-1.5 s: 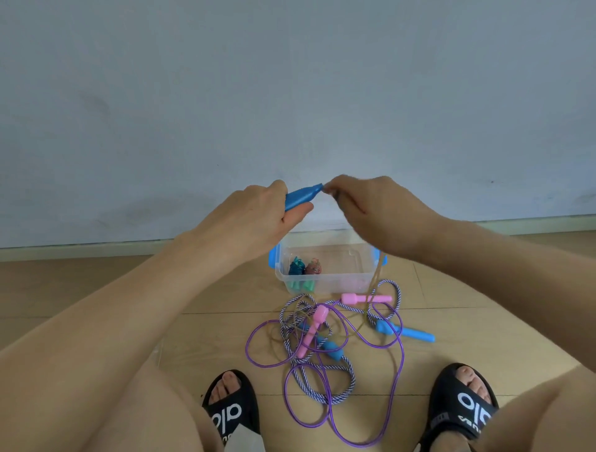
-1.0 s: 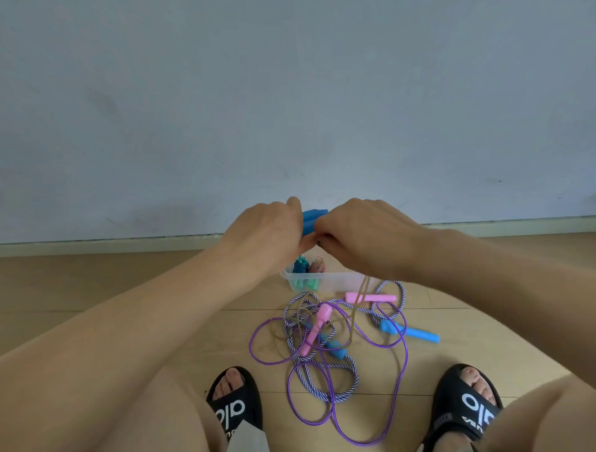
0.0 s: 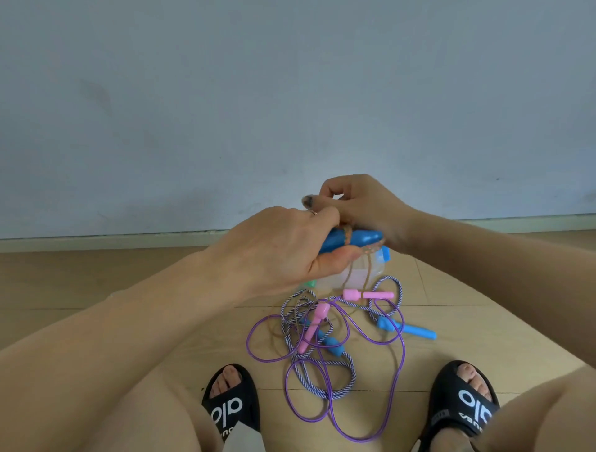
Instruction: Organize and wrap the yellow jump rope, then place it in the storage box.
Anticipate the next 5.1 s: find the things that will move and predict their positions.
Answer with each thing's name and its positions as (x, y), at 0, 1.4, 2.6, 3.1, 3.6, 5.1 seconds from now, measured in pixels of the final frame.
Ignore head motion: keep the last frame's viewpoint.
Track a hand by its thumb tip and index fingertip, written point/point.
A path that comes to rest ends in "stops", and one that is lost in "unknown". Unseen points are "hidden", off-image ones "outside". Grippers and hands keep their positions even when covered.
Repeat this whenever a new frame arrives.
yellow jump rope with blue handles: (343, 240) (329, 225) (301, 207) (341, 244) (311, 193) (307, 214)
left hand: (356, 247)/(319, 235) (335, 239)/(307, 220) (276, 212)/(274, 206) (304, 270)/(304, 247) (301, 202)/(288, 197) (286, 218)/(283, 198)
right hand: (305, 202)/(329, 218) (309, 192)/(345, 210) (307, 220)/(332, 245) (307, 182)/(355, 190) (310, 202)/(332, 225) (305, 237)/(314, 274)

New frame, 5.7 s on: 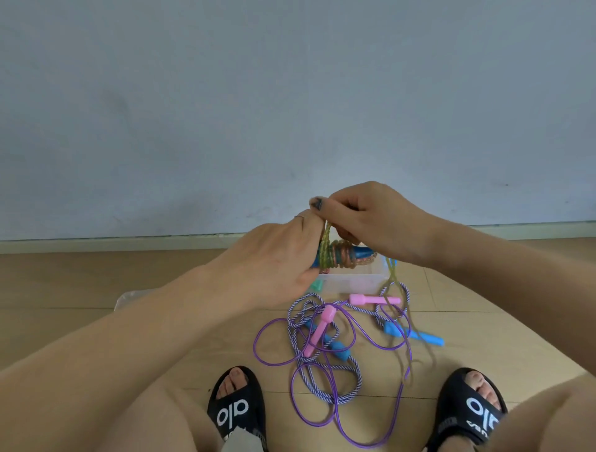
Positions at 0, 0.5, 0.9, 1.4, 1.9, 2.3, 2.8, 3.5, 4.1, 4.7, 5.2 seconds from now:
yellow jump rope with blue handles: (333, 255) (339, 261) (342, 280) (316, 217) (326, 241) (337, 248) (339, 242) (299, 223) (342, 253) (301, 218) (336, 243)
left hand: (318, 256)/(316, 229) (317, 262)/(313, 240) (307, 272)/(322, 250) (298, 227)/(294, 214) (299, 237)/(313, 217) (306, 257)/(311, 232) (322, 251)/(328, 221) (279, 236)/(280, 226) (330, 257)/(333, 233) (285, 233)/(287, 223) (322, 251)/(330, 232)
right hand: (313, 199)/(357, 224) (302, 189)/(354, 210) (308, 251)/(326, 264) (321, 233)/(344, 268) (317, 197)/(359, 224) (309, 174)/(358, 200) (319, 210)/(353, 232) (320, 237)/(343, 272) (311, 200)/(360, 212) (313, 224)/(349, 253) (320, 189)/(367, 200)

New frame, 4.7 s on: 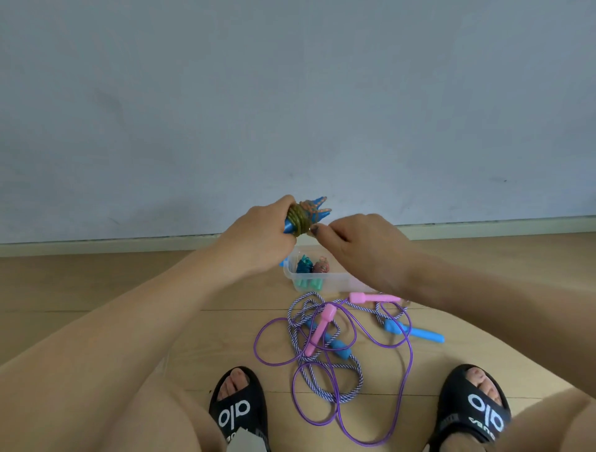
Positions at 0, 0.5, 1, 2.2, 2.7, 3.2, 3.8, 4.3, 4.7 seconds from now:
yellow jump rope with blue handles: (301, 217) (336, 243) (295, 196) (324, 238) (322, 237) (326, 249) (330, 236) (321, 237) (327, 242)
left hand: (284, 233)/(286, 223) (322, 251)/(330, 232) (298, 223)/(302, 205) (341, 250)/(341, 238) (339, 246)/(329, 247) (343, 251)/(333, 262) (350, 246)/(346, 238) (335, 226)/(327, 220) (344, 244)/(338, 236)
right hand: (313, 224)/(350, 252) (320, 188)/(367, 198) (324, 213)/(359, 241) (320, 205)/(336, 228) (333, 189)/(342, 208) (317, 231)/(299, 196) (339, 209)/(355, 208) (344, 204)/(349, 214) (355, 228)/(345, 229)

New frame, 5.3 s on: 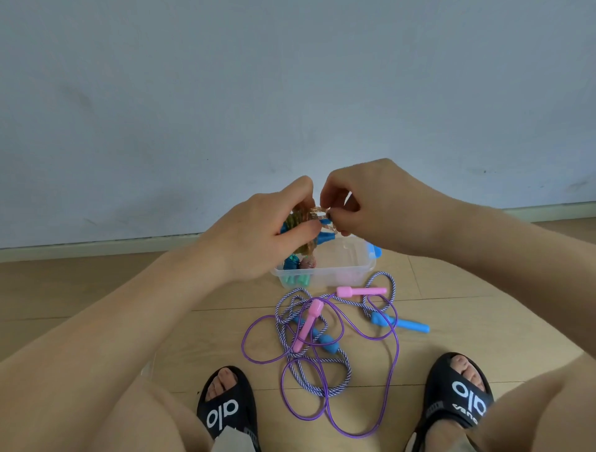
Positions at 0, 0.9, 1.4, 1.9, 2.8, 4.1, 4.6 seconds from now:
yellow jump rope with blue handles: (303, 226) (296, 212) (295, 223) (292, 220) (287, 220) (296, 244) (304, 235)
left hand: (321, 220)/(307, 217) (311, 201)/(298, 200) (302, 194)/(306, 192) (295, 191)/(308, 193) (291, 189)/(303, 194) (310, 215)/(318, 216) (318, 203)/(315, 219)
right hand: (335, 208)/(323, 207) (325, 200)/(325, 194) (326, 206)/(316, 196) (325, 194)/(316, 189) (314, 209)/(311, 201) (322, 234)/(323, 233) (323, 222)/(327, 224)

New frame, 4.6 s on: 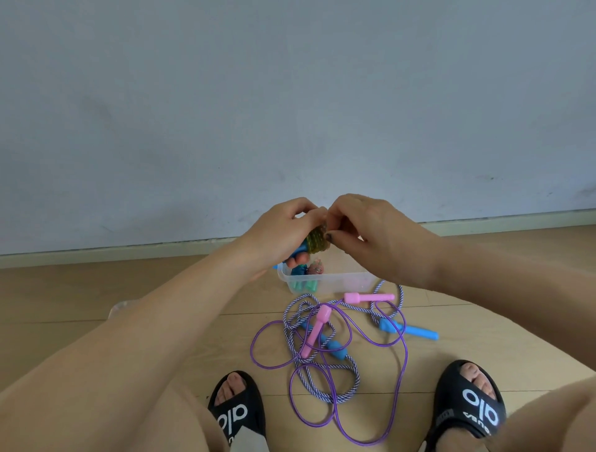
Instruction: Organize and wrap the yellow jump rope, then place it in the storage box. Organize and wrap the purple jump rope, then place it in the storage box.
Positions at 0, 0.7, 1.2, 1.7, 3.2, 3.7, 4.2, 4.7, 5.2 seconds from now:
yellow jump rope with blue handles: (315, 240) (333, 227) (339, 255) (330, 269) (336, 270) stops
purple jump rope with pink handles: (329, 348) (329, 348) (329, 348) (329, 348) (334, 350) (340, 327) (351, 285) (349, 266) (356, 206)
left hand: (328, 210)/(325, 225) (332, 211)/(352, 219) (313, 274)/(310, 266) (318, 274)/(312, 271) (320, 324)/(316, 324) (321, 291)/(314, 286) (334, 232)/(337, 243) (334, 251)/(323, 236) (267, 217)/(266, 209)
right hand: (333, 228)/(337, 230) (328, 218)/(327, 228) (334, 253)/(340, 252) (336, 265)/(337, 266) (343, 301)/(349, 298) (356, 302)/(362, 293) (338, 211)/(335, 226) (375, 215)/(360, 188) (355, 221)/(374, 224)

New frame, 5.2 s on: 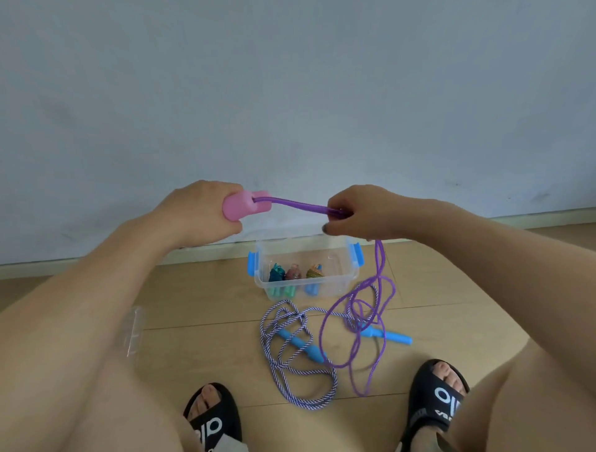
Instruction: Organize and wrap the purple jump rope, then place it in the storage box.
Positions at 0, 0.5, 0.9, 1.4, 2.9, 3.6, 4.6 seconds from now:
purple jump rope with pink handles: (326, 211) (317, 287) (313, 219) (319, 253) (288, 292) (312, 245) (379, 274)
left hand: (238, 222)/(237, 214) (301, 276)/(308, 243) (214, 170)/(199, 190) (271, 284)/(255, 236) (302, 219)/(277, 235) (303, 240)/(292, 254) (287, 237)/(274, 243)
right hand: (324, 225)/(343, 227) (293, 239)/(306, 247) (349, 258)/(360, 264) (336, 222)/(335, 238) (305, 261)/(298, 243) (278, 222)/(286, 243) (309, 211)/(326, 241)

